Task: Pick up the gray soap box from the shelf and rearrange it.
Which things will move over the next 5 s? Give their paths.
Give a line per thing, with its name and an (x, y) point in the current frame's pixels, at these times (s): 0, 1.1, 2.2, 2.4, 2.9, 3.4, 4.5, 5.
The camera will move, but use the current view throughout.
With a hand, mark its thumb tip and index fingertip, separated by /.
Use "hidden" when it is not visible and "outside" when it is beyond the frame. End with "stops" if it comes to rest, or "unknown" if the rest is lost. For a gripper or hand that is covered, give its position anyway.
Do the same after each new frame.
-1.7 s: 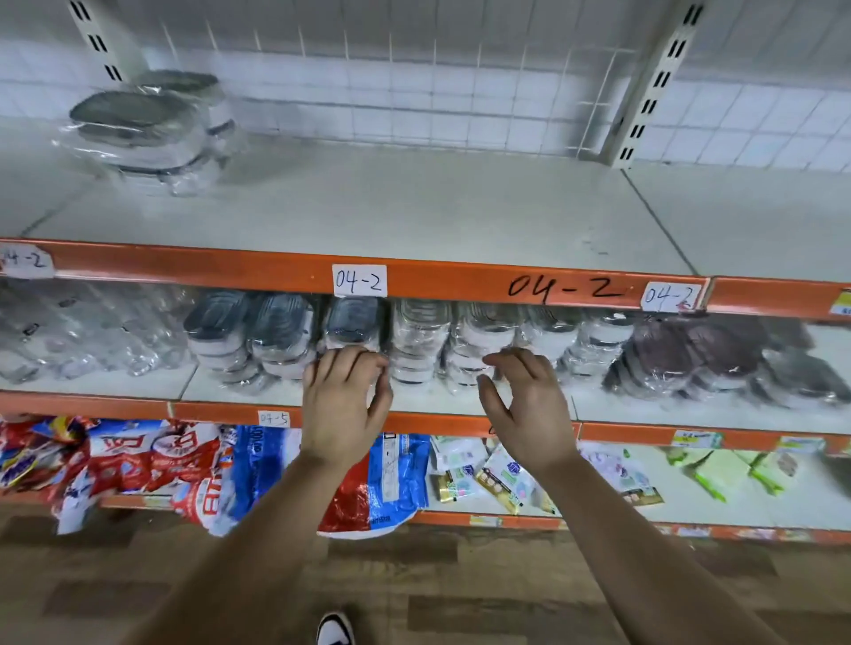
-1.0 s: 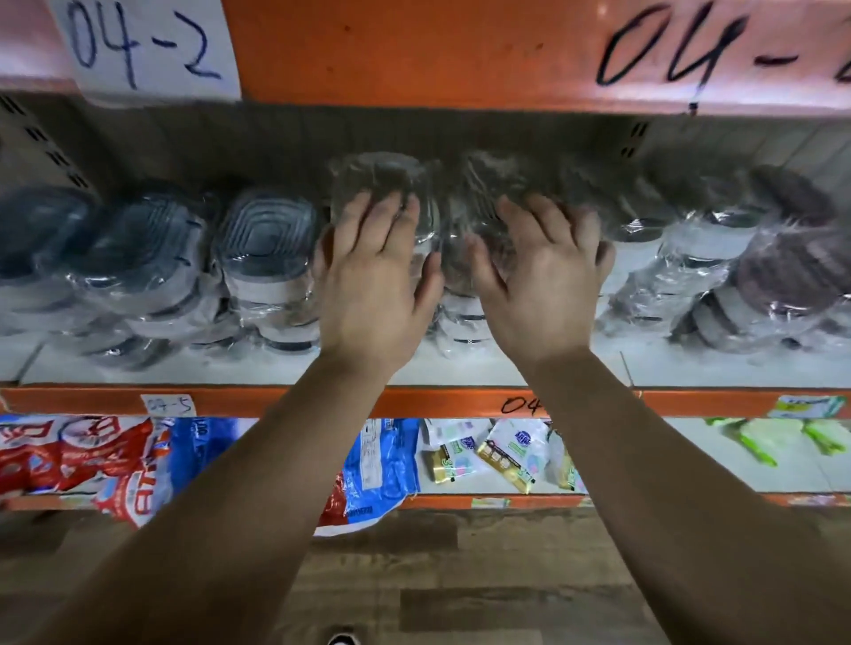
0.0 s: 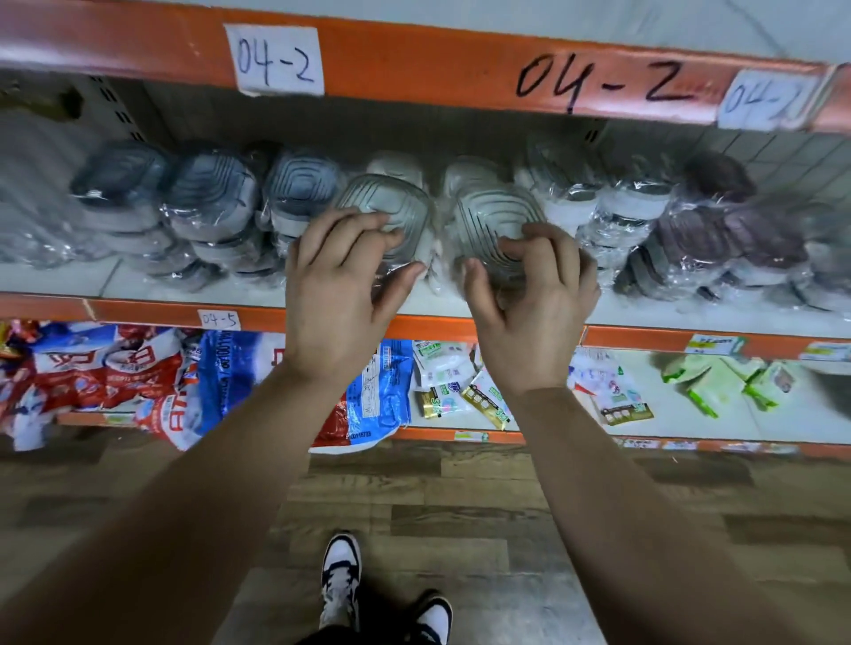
gray soap box in plastic wrap: (384, 226) outside outside outside outside outside stops
gray soap box in plastic wrap: (497, 233) outside outside outside outside outside outside outside
left hand: (416, 257)/(391, 237) outside outside outside outside outside outside outside
right hand: (477, 258)/(501, 252) outside outside outside outside outside outside outside

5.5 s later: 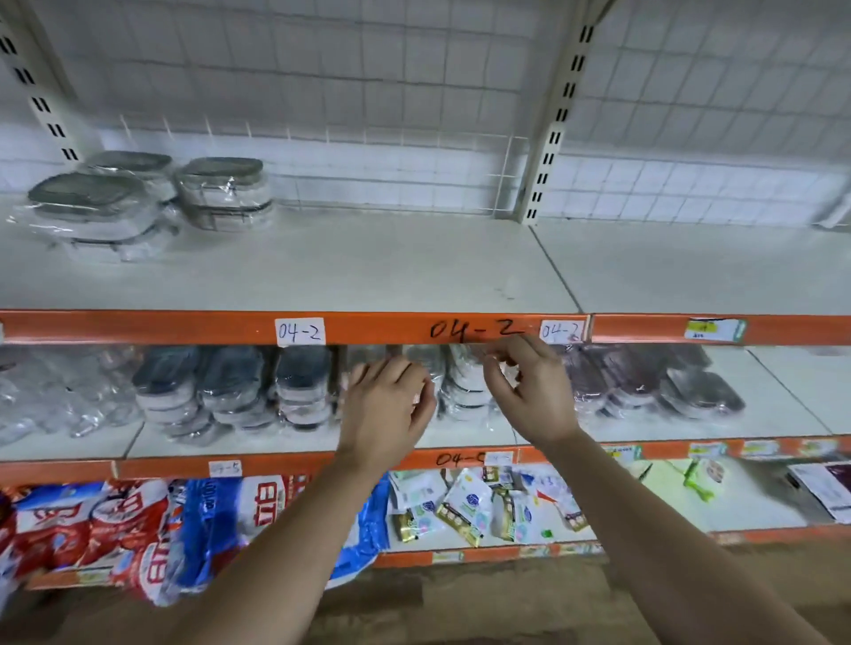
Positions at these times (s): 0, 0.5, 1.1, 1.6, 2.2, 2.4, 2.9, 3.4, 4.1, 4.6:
gray soap box in plastic wrap: (468, 362) (468, 362) (468, 362) (491, 364) (508, 422) (496, 413) (282, 301) (216, 255) (229, 236) (224, 231)
gray soap box in plastic wrap: hidden (534, 356) (534, 356) (540, 365) (585, 428) (589, 421) (422, 299) (324, 258) stops
left hand: (423, 383)/(420, 389) (481, 417)/(475, 408) (502, 367)/(487, 350) (511, 377)/(489, 370) (532, 462)/(502, 448) (521, 462)/(491, 443) (305, 317)/(278, 310) (214, 271)/(219, 251) (215, 246)/(224, 228) (208, 244)/(222, 217)
right hand: (491, 356)/(487, 354) (536, 408)/(531, 398) (523, 359)/(531, 348) (531, 367)/(544, 371) (576, 442)/(589, 444) (579, 439)/(596, 444) (438, 305)/(441, 296) (341, 257)/(355, 268) (333, 246)/(358, 256) (321, 270)/(351, 254)

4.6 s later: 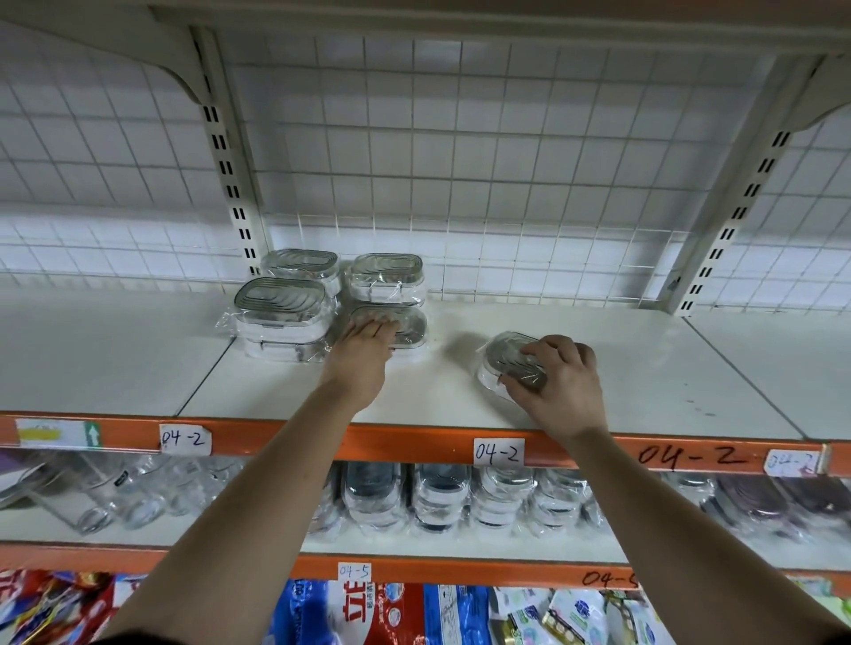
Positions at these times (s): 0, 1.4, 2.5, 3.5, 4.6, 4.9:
gray soap box in plastic wrap: (513, 364) (373, 309) (381, 315) stops
gray soap box in plastic wrap: (503, 481) (503, 481) (503, 481) (516, 464) (610, 554) (474, 442)
gray soap box in plastic wrap: (561, 485) (561, 485) (561, 485) (568, 461) (701, 521) (584, 429)
left hand: (384, 345)/(395, 316) (362, 365)/(351, 387) (562, 561)/(547, 562) (536, 477)/(516, 463) (586, 566)/(555, 535) (472, 453)/(441, 411)
right hand: (506, 378)/(526, 358) (374, 322)/(382, 303) (643, 556)/(628, 534) (553, 475)/(569, 466) (721, 576)/(713, 530) (606, 449)/(587, 423)

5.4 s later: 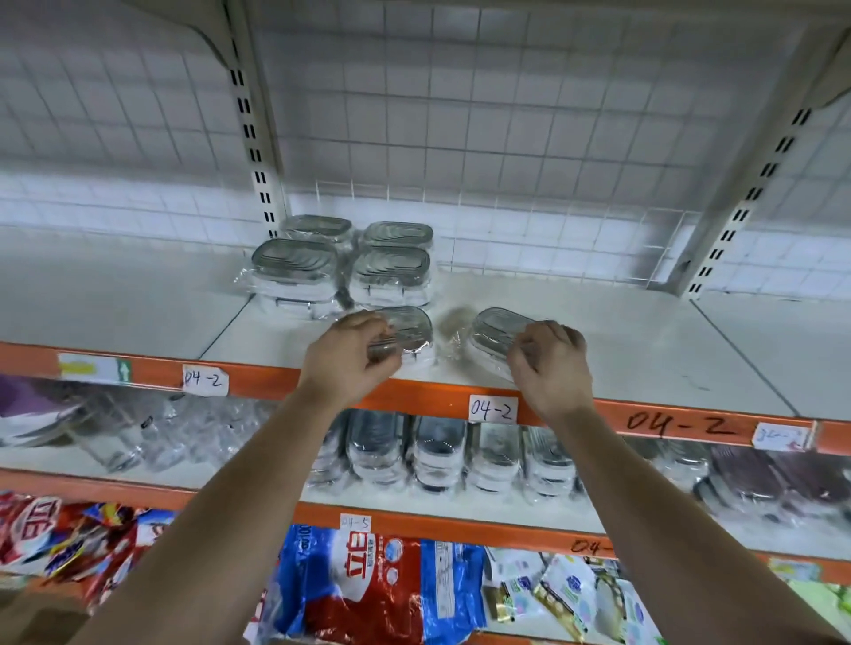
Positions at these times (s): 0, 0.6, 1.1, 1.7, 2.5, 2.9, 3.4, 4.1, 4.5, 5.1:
gray soap box in plastic wrap: (398, 335) (400, 333) (403, 238) (406, 221) (397, 214) stops
gray soap box in plastic wrap: (500, 339) (494, 337) (496, 336) (496, 335) (495, 313) (390, 232) (386, 251) stops
left hand: (403, 351)/(392, 331) (397, 327)/(391, 316) (406, 248)/(395, 227) (412, 224)/(404, 206) (368, 317)/(364, 324) (370, 321)/(358, 338) (372, 323)/(360, 339) (558, 456)/(548, 463) (618, 533)/(606, 536) (657, 463)/(632, 435)
right hand: (518, 345)/(516, 347) (509, 329)/(512, 337) (498, 331)/(510, 330) (499, 330)/(513, 329) (489, 327)/(508, 309) (382, 250)/(399, 227) (385, 260)/(397, 240) (619, 438)/(610, 433) (686, 524)/(672, 513) (672, 456)/(677, 444)

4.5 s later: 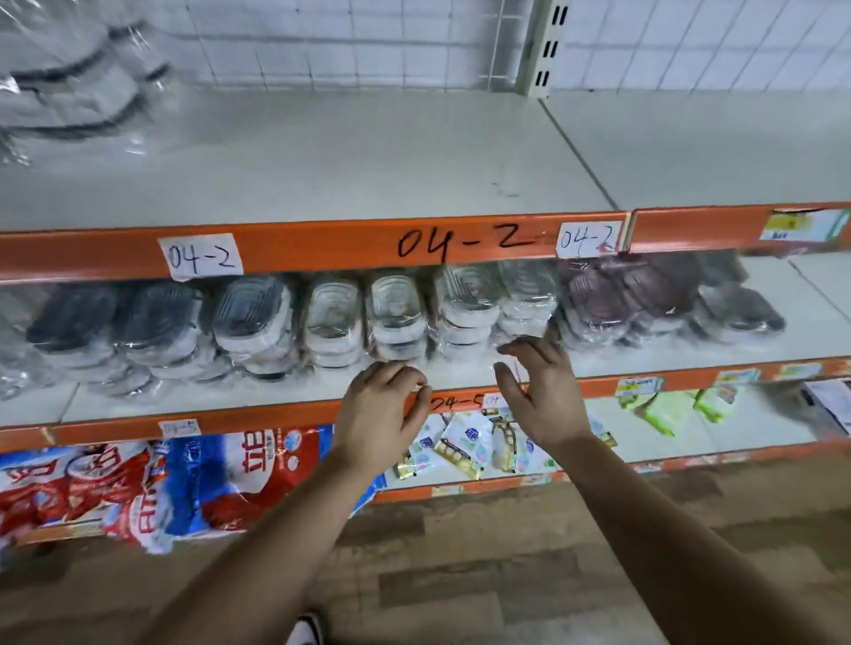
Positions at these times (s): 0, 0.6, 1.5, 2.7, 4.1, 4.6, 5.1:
gray soap box in plastic wrap: (468, 295) (472, 286) (492, 366) (64, 172) outside outside outside
gray soap box in plastic wrap: (528, 289) (526, 277) (587, 359) (301, 170) (192, 153) (176, 147) (159, 147)
left hand: (424, 386)/(418, 392) (501, 307)/(480, 282) (510, 406)/(488, 379) (86, 200)/(72, 179) outside outside outside
right hand: (503, 363)/(500, 355) (518, 297)/(529, 284) (580, 396)/(588, 376) (294, 174)/(329, 168) (170, 120)/(210, 135) (125, 138)/(193, 128) (108, 148)/(167, 126)

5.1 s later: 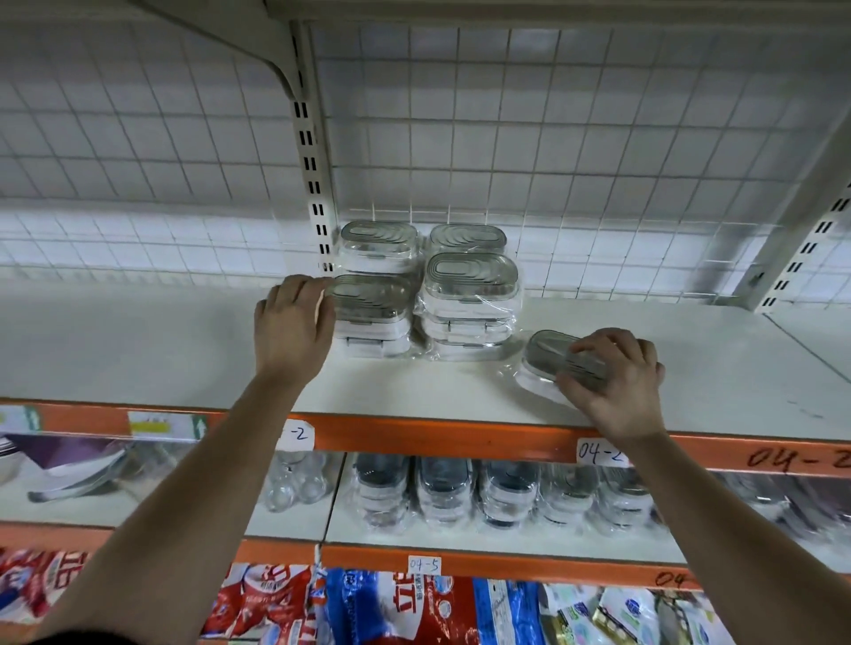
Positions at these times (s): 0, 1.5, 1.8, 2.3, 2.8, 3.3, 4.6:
gray soap box in plastic wrap: (560, 366) (362, 277) stops
gray soap box in plastic wrap: (568, 487) (568, 487) (568, 487) (568, 487) (568, 487) (568, 487) (717, 580)
gray soap box in plastic wrap: (624, 489) (624, 489) (624, 489) (624, 489) (624, 489) (624, 489) (843, 601)
left hand: (323, 301)/(325, 286) (308, 349)/(305, 356) (364, 352)/(358, 355) (634, 454)/(622, 453) (678, 587)/(651, 582) (595, 497)/(579, 462) (754, 636)/(704, 598)
right hand: (561, 376)/(570, 354) (358, 286)/(364, 257) (421, 301)/(421, 277) (708, 426)/(695, 404) (734, 589)/(719, 567) (630, 506)/(630, 475) outside/(846, 621)

